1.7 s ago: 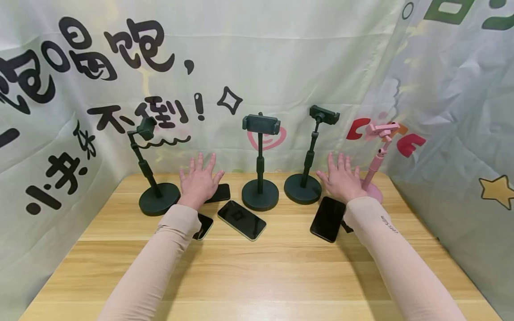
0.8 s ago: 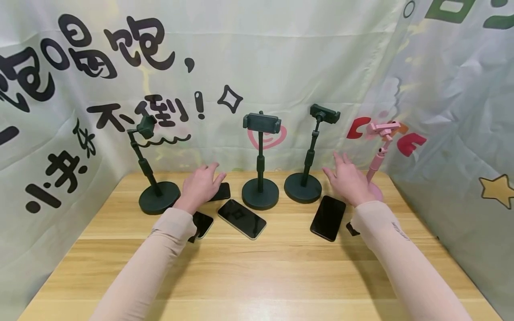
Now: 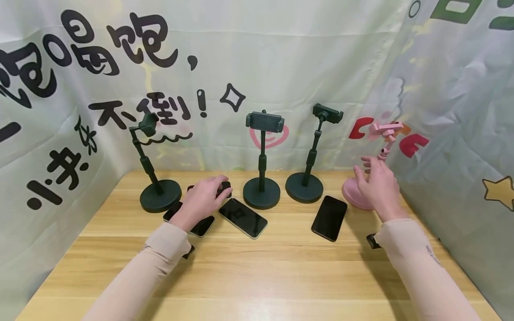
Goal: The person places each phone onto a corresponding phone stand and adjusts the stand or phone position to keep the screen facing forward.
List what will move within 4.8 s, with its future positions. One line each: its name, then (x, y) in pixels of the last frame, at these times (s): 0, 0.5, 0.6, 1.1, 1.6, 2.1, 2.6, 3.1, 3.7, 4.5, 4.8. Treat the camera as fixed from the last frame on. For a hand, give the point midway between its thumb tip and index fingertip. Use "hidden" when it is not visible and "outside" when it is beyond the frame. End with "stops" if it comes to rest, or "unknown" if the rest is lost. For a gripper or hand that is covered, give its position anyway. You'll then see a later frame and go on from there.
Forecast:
pink phone stand: (376, 167) (376, 167) (376, 167) (376, 167) (377, 166) (376, 166) (377, 168) (379, 170) (382, 173) (388, 174) (389, 175)
left hand: (235, 186) (235, 202) (235, 205) (238, 218) (240, 222) (241, 223) (242, 223) (242, 224) (243, 225) (247, 226) (249, 227)
right hand: (364, 162) (381, 164) (385, 163) (392, 162) (384, 159) (383, 158) (387, 160) (389, 163) (390, 165) (395, 167) (395, 168)

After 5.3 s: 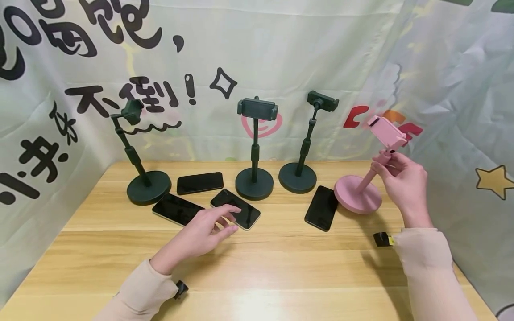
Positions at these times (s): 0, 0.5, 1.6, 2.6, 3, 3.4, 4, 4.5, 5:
pink phone stand: (377, 167) (359, 171) (321, 192) (287, 210) (282, 210) (277, 209) (271, 205) stops
left hand: (244, 222) (244, 222) (254, 224) (258, 235) (260, 239) (261, 241) (257, 236) stops
right hand: (382, 158) (363, 163) (323, 186) (290, 204) (284, 200) (279, 197) (273, 193) (273, 193) (280, 197)

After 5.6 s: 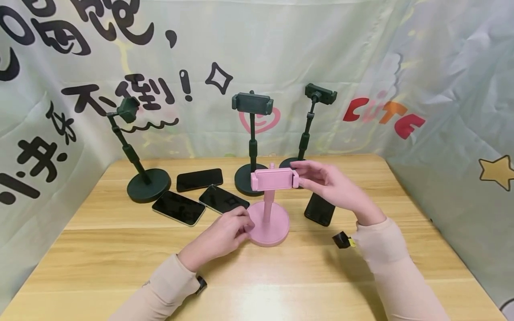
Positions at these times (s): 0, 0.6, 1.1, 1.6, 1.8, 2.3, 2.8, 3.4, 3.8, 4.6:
black smartphone: (322, 205) (322, 205) (322, 205) (322, 205) (322, 205) (322, 205) (322, 205) (308, 210) (309, 209) (326, 214)
left hand: (256, 233) (257, 233) (257, 230) (255, 220) (254, 215) (251, 208) (251, 206) (251, 198) (254, 194) (261, 191)
right hand: (300, 174) (330, 160) (337, 168) (337, 182) (338, 189) (341, 198) (334, 200) (328, 200) (329, 201) (339, 206)

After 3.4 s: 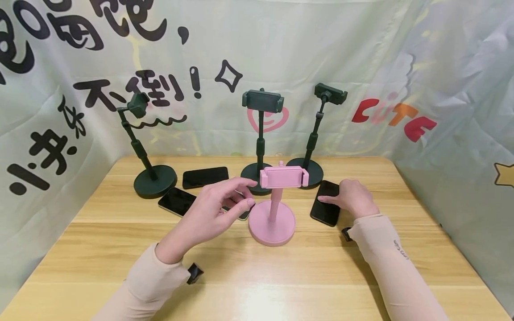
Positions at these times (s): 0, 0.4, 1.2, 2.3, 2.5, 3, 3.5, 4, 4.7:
black smartphone: (327, 203) (327, 203) (340, 208) (340, 208) (340, 209) (340, 210) (344, 206) (346, 196) (348, 171)
left hand: (260, 196) (263, 191) (270, 189) (274, 181) stops
right hand: (336, 201) (337, 202) (346, 208) (342, 207) (343, 204) (344, 205) (346, 194) (348, 193) (352, 170)

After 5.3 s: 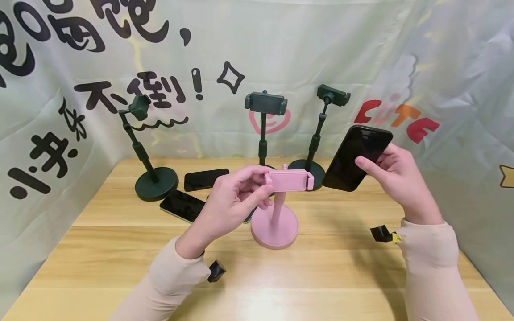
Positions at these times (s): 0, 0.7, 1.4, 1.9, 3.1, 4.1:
black smartphone: (357, 158) (369, 134) (338, 125) (316, 132) (310, 138) (306, 148)
right hand: (362, 157) (375, 129) (345, 122) (322, 128) (313, 132) (306, 144)

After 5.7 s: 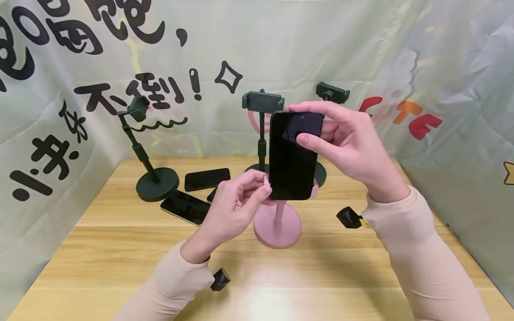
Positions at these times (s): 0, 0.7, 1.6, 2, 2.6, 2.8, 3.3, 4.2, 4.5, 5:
pink phone stand: (281, 204) (279, 218) stops
black smartphone: (295, 156) (291, 176) stops
right hand: (300, 127) (297, 150) (300, 158) (301, 158) (315, 163) (310, 173) (298, 196) (294, 192) unknown

